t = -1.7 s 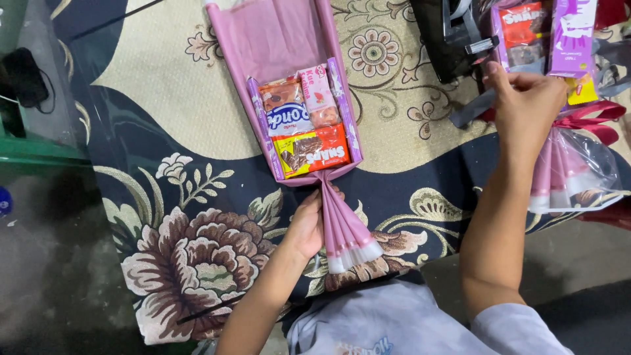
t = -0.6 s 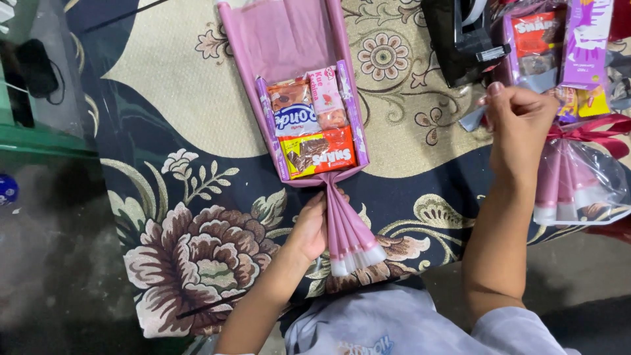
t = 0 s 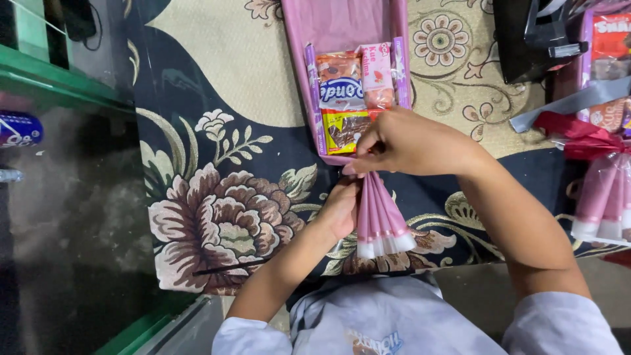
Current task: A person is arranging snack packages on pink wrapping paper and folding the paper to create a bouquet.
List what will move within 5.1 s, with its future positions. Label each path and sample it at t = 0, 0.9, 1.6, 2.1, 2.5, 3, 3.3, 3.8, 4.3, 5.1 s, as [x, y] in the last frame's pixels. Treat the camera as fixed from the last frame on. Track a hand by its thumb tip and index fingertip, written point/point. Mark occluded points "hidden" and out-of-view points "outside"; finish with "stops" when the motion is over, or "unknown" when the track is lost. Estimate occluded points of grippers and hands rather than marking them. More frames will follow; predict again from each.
right hand: [353, 170]/[362, 177] [347, 175]/[359, 159] [361, 153]/[357, 158] [361, 153]/[356, 160] [364, 143]/[363, 151] [367, 148]/[367, 157] [363, 164]/[375, 155] [387, 168]/[387, 175] [382, 168]/[384, 170] [376, 171]/[377, 166]

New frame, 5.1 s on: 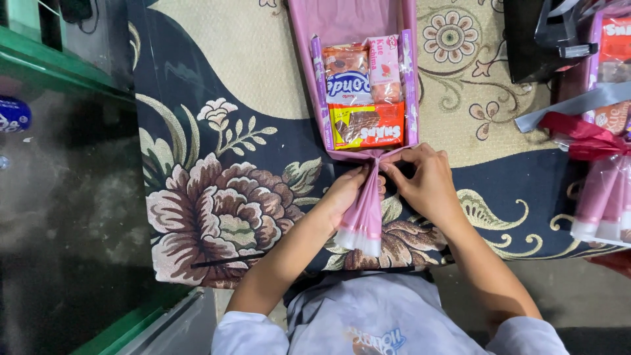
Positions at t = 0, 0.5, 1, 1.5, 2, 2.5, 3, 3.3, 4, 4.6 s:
left hand: [365, 169]/[377, 174] [363, 168]/[374, 183] [367, 172]/[374, 182] [368, 168]/[374, 185] [370, 168]/[368, 180] [372, 167]/[375, 184] [367, 170]/[377, 192] [378, 170]/[391, 192] [360, 163]/[361, 163] [334, 152]/[341, 162]
right hand: [379, 166]/[380, 162] [376, 167]/[385, 165] [378, 169]/[382, 164] [372, 169]/[378, 163] [372, 173]/[376, 168] [379, 166]/[369, 172] [379, 172]/[367, 173] [377, 174]/[367, 178] [386, 168]/[384, 160] [415, 155]/[400, 151]

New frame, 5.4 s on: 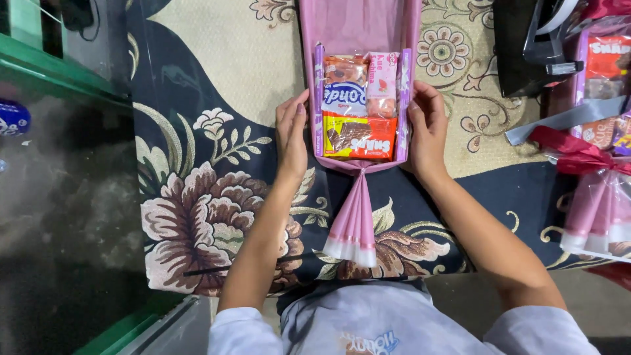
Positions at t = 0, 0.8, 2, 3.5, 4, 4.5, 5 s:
pink-wrapped snack bouquet: [360, 105] [334, 107] [318, 84] [344, 91] [344, 91] [343, 82] [349, 65]
left hand: [302, 107]/[307, 91] [309, 135]/[300, 81] [327, 149]/[314, 128] [309, 165]/[290, 161] [321, 164]/[308, 162] [332, 164]/[314, 147] [339, 164]/[324, 122]
right hand: [410, 103]/[415, 82] [393, 129]/[375, 120] [375, 132]/[387, 87] [401, 168]/[417, 158] [379, 166]/[392, 168] [368, 170]/[380, 151] [385, 168]/[388, 133]

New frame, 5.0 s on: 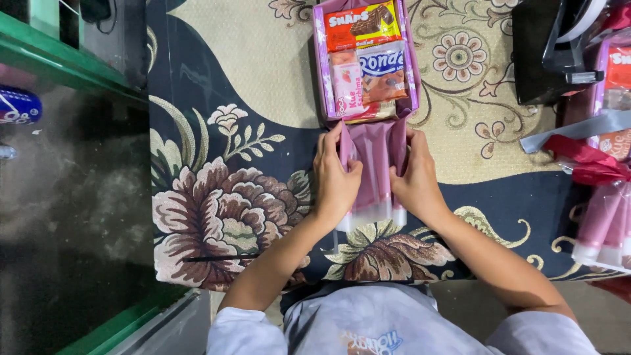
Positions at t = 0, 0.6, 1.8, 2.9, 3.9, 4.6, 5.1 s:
left hand: [351, 165]/[339, 123] [357, 169]/[337, 122] [360, 152]/[348, 126] [327, 158]/[315, 112] [342, 165]/[340, 127] [351, 155]/[341, 131] [361, 156]/[358, 141]
right hand: [397, 171]/[401, 136] [383, 178]/[396, 118] [371, 166]/[368, 137] [384, 165]/[408, 116] [393, 168]/[396, 127] [386, 162]/[386, 130] [380, 161]/[381, 133]

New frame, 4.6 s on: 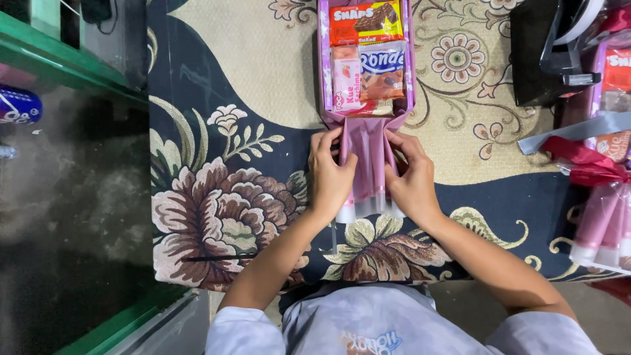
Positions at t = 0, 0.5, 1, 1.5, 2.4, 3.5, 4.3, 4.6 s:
pink-wrapped snack bouquet: [367, 65] [368, 70] [366, 71] [366, 74] [372, 79] [370, 89] stops
left hand: [349, 155]/[340, 132] [360, 156]/[356, 142] [371, 167]/[356, 139] [357, 161]/[355, 142] [357, 144]/[381, 147] [366, 161]/[371, 158] [377, 167]/[378, 162] [379, 158]/[373, 152]
right hand: [384, 163]/[385, 131] [379, 162]/[379, 133] [391, 169]/[390, 141] [381, 144]/[368, 137] [388, 126]/[371, 127] [372, 151]/[376, 152] [393, 159]/[390, 155] [379, 164]/[377, 159]

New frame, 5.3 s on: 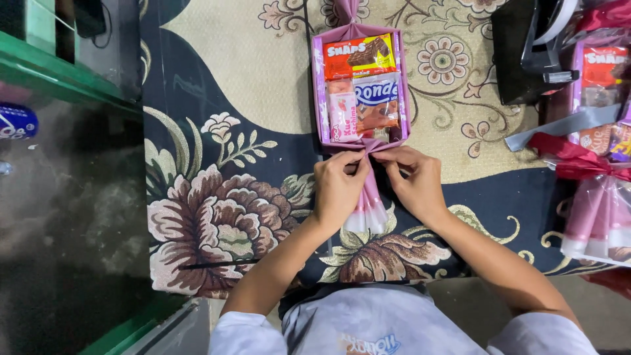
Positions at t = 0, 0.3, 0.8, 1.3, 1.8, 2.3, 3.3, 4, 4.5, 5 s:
strip of clear tape: hidden hidden hidden hidden [556, 101] [569, 108] [356, 146] [347, 149] hidden hidden
left hand: [364, 160]/[367, 154] [365, 160]/[370, 153] [370, 162]/[372, 152] [372, 160]/[373, 152] [369, 160]/[372, 152] [370, 162]/[374, 153] [368, 164]/[353, 155] [371, 168]/[339, 139] [372, 170]/[331, 134] [374, 171]/[349, 158]
right hand: [391, 162]/[375, 153] [478, 121]/[460, 112] unknown

